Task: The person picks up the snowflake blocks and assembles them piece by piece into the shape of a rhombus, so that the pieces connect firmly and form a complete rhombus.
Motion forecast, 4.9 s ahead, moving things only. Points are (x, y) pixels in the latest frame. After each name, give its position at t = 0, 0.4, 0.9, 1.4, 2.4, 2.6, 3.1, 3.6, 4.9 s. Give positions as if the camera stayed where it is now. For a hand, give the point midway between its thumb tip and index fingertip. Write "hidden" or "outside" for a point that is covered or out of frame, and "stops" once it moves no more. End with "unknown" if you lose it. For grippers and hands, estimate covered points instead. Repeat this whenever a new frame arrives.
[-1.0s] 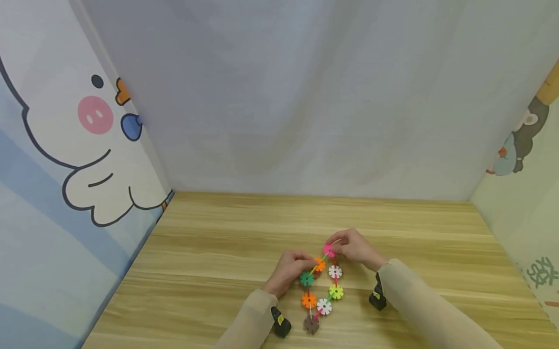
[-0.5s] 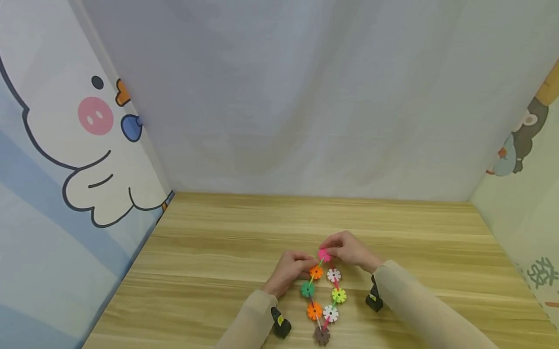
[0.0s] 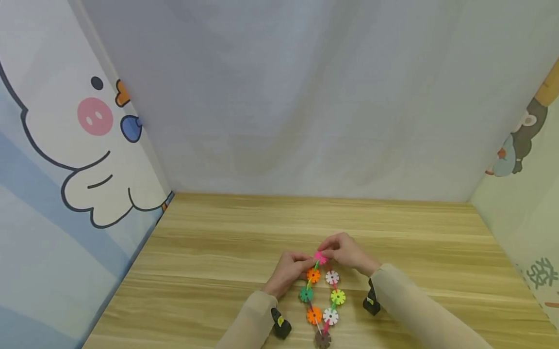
right hand: (315, 248) (314, 249) (326, 262) (327, 270) (324, 271) (323, 271) (323, 271) (324, 272) (329, 267)

